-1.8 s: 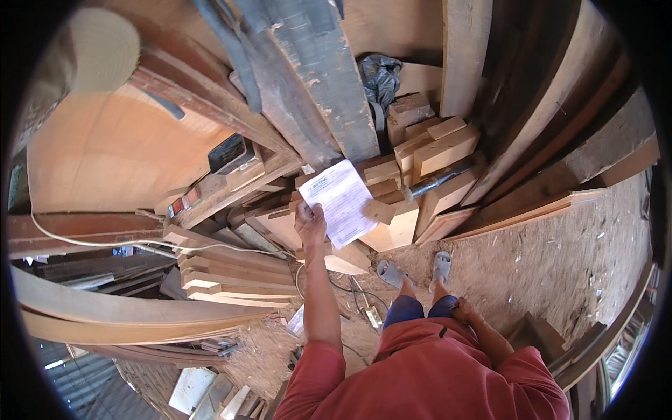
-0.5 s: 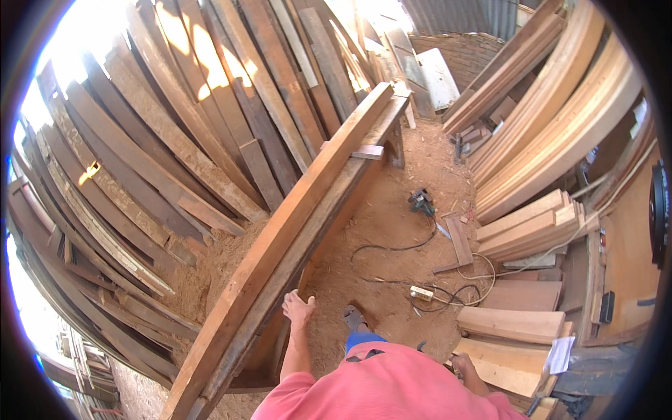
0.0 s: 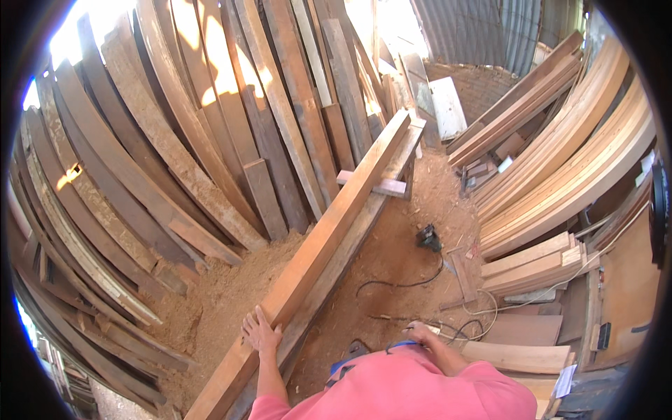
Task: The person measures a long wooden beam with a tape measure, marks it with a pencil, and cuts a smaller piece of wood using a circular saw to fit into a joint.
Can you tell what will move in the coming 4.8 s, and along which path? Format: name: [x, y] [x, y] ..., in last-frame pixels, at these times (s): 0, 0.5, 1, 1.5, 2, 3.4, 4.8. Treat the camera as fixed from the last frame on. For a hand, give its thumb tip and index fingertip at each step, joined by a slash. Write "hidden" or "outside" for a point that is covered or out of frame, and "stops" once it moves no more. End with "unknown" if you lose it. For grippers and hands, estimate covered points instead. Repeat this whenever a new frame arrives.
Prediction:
yellow and black tape measure: [426, 364] [373, 303] [371, 266] [325, 227] [343, 220] [330, 227] [344, 207]
dark pencil: hidden [369, 291] [366, 254] [334, 231] [347, 206] hidden hidden
left hand: [279, 326]/[257, 308] [282, 328]/[264, 309] [279, 328]/[261, 316] [323, 223]/[317, 221] [332, 215]/[334, 216] [284, 289]/[290, 288] [314, 291]/[295, 276]
right hand: [402, 334]/[406, 330] [362, 295]/[366, 296] [358, 258]/[359, 255] [324, 227]/[325, 222] [338, 208]/[336, 207] [331, 231]/[325, 234] [341, 208]/[337, 210]

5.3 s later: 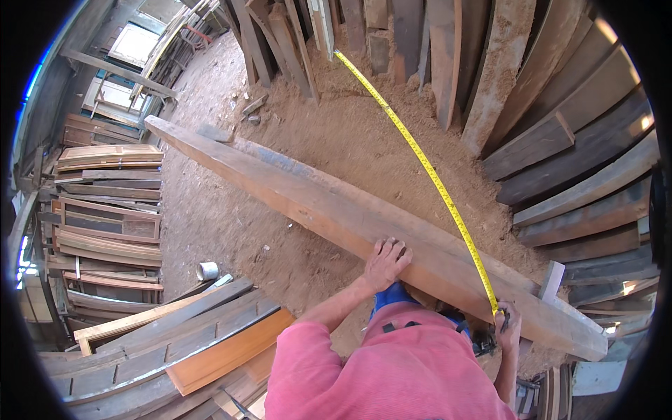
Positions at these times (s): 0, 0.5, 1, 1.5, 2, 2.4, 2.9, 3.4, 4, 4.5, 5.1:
long reddish wooden beam: [362, 231] [360, 224] [351, 225] [362, 227] [343, 250] stops
yellow and black tape measure: [501, 317] [500, 321] [505, 310] [512, 280] [488, 267] [467, 278] [479, 278] [473, 270] [518, 300] [531, 306] [510, 303]
left hand: [401, 266]/[410, 250] [400, 267]/[410, 255] [403, 260]/[415, 245] [404, 251]/[424, 221] [428, 238]/[417, 224] [392, 218]/[399, 223] [345, 197]/[338, 198] [376, 223]/[365, 205] [352, 220]/[345, 203] [352, 219]/[345, 204] [372, 229]/[367, 213]
right hand: [500, 313]/[500, 307] [497, 316]/[498, 310] [503, 303]/[504, 298] [511, 278]/[509, 274] [484, 266]/[482, 261] [463, 280]/[463, 270] [476, 275]/[474, 267] [467, 272]/[467, 263] [512, 304]/[516, 290] [525, 309]/[532, 295] [510, 313]/[515, 298]

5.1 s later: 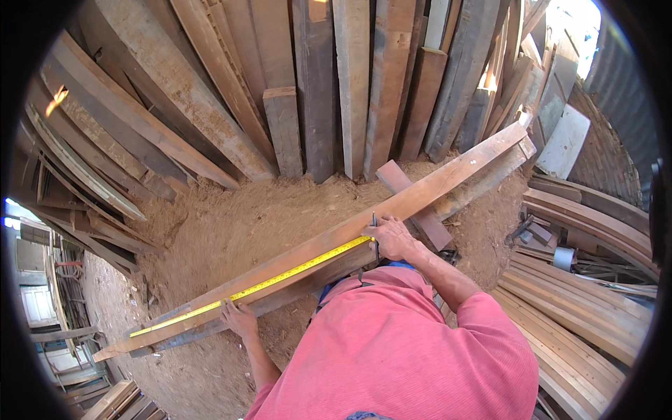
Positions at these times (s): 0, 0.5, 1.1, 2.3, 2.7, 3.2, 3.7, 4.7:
long reddish wooden beam: [286, 267] [286, 267] [286, 267] [314, 255] [307, 255] [298, 263] [295, 264] [301, 259]
yellow and black tape measure: [375, 238] [397, 236] [436, 217] [442, 203] [440, 195] [427, 188] [408, 199] [420, 184]
dark pencil: [374, 224] [395, 223] hidden hidden hidden [438, 173] [407, 181] hidden
left hand: [239, 305]/[227, 299] [309, 281]/[294, 265] [320, 271]/[299, 245] [321, 273]/[305, 246] [320, 271]/[307, 242] [322, 270]/[308, 240] [308, 277]/[292, 252] [310, 277]/[289, 247]
right hand: [376, 246]/[367, 234] [400, 236]/[385, 231] [434, 221]/[431, 214] [441, 200]/[442, 185] [438, 194]/[436, 181] [424, 175]/[421, 167] [411, 205]/[400, 188] [411, 188]/[415, 175]

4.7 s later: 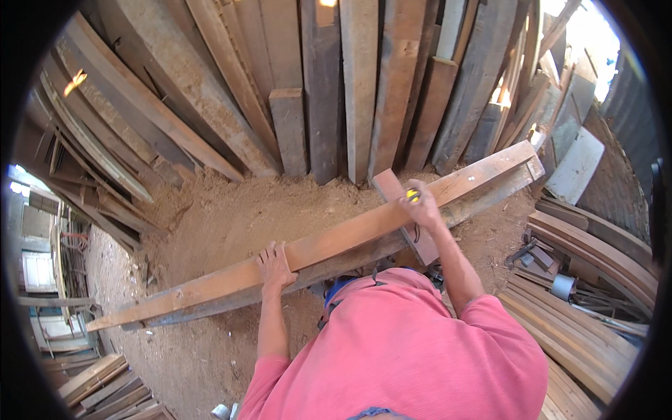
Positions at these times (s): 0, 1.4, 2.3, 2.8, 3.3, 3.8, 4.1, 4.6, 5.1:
long reddish wooden beam: [288, 257] [232, 277] [241, 302] [248, 309] [270, 309] [265, 306] [260, 297] [250, 295] [257, 287]
yellow and black tape measure: [413, 195] [327, 230] [348, 257] [352, 248] [352, 262] hidden hidden hidden hidden
dark pencil: hidden hidden hidden hidden hidden [325, 269] [314, 265] [306, 269] [304, 255]
left hand: [295, 275]/[278, 244] [195, 298]/[195, 312] [207, 310]/[213, 322] [217, 320]/[223, 317] [218, 325]/[227, 321] [202, 324]/[211, 319] [200, 312]/[208, 312] [201, 307]/[208, 313] [201, 299]/[204, 313]
right hand: [402, 198]/[409, 185] [322, 240]/[319, 231] [344, 259]/[345, 250] [348, 252]/[350, 244] [340, 268]/[349, 246] [322, 293]/[316, 267] [314, 290]/[308, 270] [307, 288]/[303, 276] [308, 280]/[305, 268]

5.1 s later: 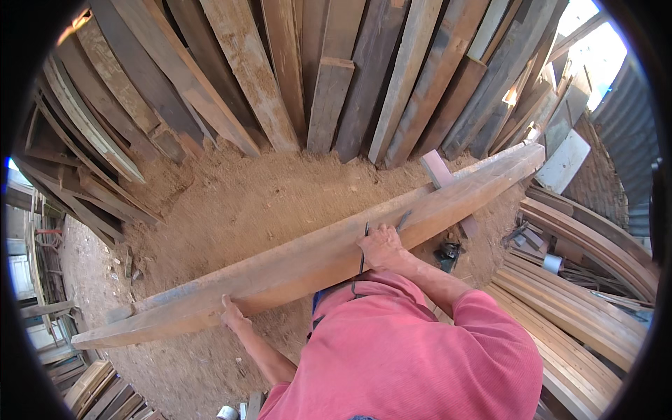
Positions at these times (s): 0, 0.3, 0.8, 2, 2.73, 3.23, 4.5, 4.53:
long reddish wooden beam: [294, 273] [281, 262] [288, 259] [287, 260] [258, 264] [259, 264] [283, 258] [286, 258]
yellow and black tape measure: hidden hidden [415, 237] [376, 267] [396, 260] [398, 249] [378, 263] [379, 263]
dark pencil: [366, 231] [351, 215] hidden [381, 247] [401, 235] [401, 224] [390, 241] [391, 243]
left hand: [223, 295]/[223, 310] [215, 276]/[198, 287] [246, 285]/[223, 266] [249, 276]/[239, 253] [270, 252]/[260, 241] [276, 280]/[265, 261] [265, 264]/[262, 243] [267, 264]/[263, 245]
right hand: [374, 256]/[367, 245] [359, 239]/[352, 227] [419, 221]/[419, 219] [378, 249]/[379, 253] [395, 235]/[393, 241] [395, 224]/[394, 232] [384, 238]/[382, 245] [385, 240]/[382, 247]

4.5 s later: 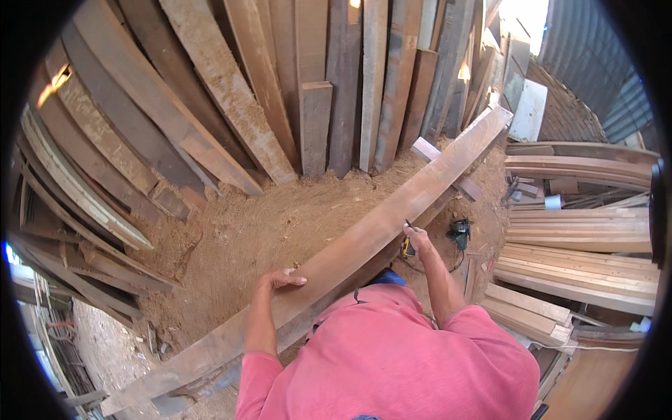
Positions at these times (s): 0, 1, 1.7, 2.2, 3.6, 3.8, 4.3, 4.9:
long reddish wooden beam: [320, 273] [326, 288] [320, 294] [311, 289] [305, 265] stops
yellow and black tape measure: [406, 247] [415, 258] [409, 260] [401, 257] [366, 279] [382, 270] [385, 263] [402, 248]
dark pencil: [410, 225] [413, 240] [407, 243] [404, 240] [375, 258] [391, 256] [392, 248] [434, 206]
left hand: [307, 283]/[293, 270] [315, 308]/[288, 283] [313, 312]/[287, 287] [317, 313]/[294, 292] [356, 271]/[370, 265] [376, 271]/[384, 260] [383, 246]/[380, 239] [402, 251]/[399, 243]
right hand: [404, 224]/[404, 232] [408, 242]/[406, 243] [407, 246]/[406, 245] [399, 246]/[396, 242] [376, 291]/[364, 262] [384, 282]/[379, 255] [389, 250]/[383, 246] [479, 176]/[476, 176]

